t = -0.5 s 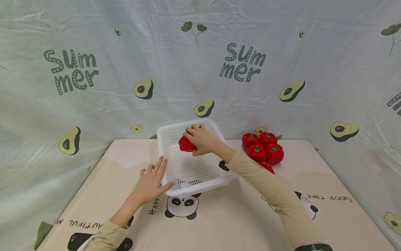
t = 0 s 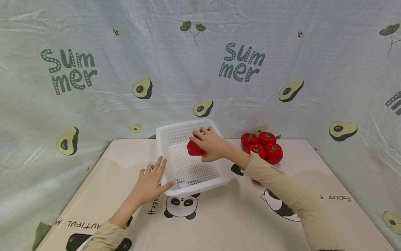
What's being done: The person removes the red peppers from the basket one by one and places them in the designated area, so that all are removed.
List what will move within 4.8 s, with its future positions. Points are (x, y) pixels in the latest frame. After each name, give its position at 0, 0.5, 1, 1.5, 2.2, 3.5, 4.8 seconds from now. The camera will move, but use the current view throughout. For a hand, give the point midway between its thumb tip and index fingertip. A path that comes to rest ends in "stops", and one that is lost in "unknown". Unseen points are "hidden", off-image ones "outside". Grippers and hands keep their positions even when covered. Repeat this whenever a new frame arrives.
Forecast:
red bell pepper: (196, 147) (206, 155) (220, 161) (236, 161) (257, 164) (283, 167) (282, 168)
right hand: (194, 148) (203, 157) (215, 164) (229, 164) (249, 165) (273, 169) (276, 169)

